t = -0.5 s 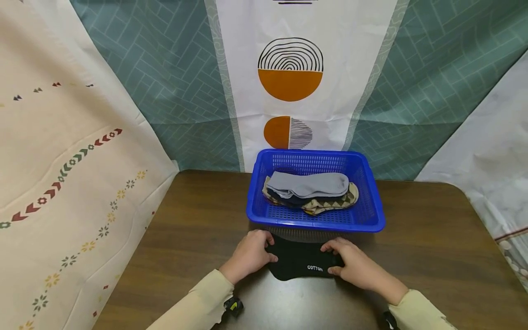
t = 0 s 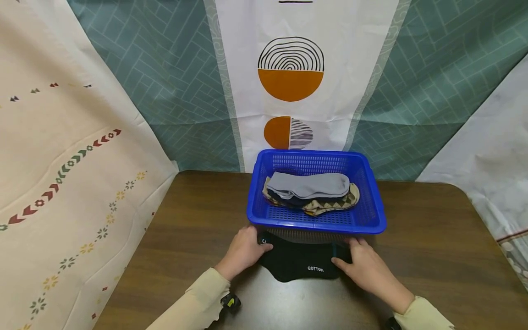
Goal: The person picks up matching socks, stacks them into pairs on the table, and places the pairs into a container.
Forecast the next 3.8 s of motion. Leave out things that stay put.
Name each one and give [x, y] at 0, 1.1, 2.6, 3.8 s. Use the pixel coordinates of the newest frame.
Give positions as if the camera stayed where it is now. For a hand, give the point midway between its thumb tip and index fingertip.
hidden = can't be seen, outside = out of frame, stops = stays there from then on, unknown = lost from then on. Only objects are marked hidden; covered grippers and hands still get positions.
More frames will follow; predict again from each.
pair of black COTTON socks: [302, 259] [305, 260] [309, 178] hidden
left hand: [264, 237] [265, 239] [278, 173] unknown
right hand: [336, 250] [338, 256] [339, 173] unknown

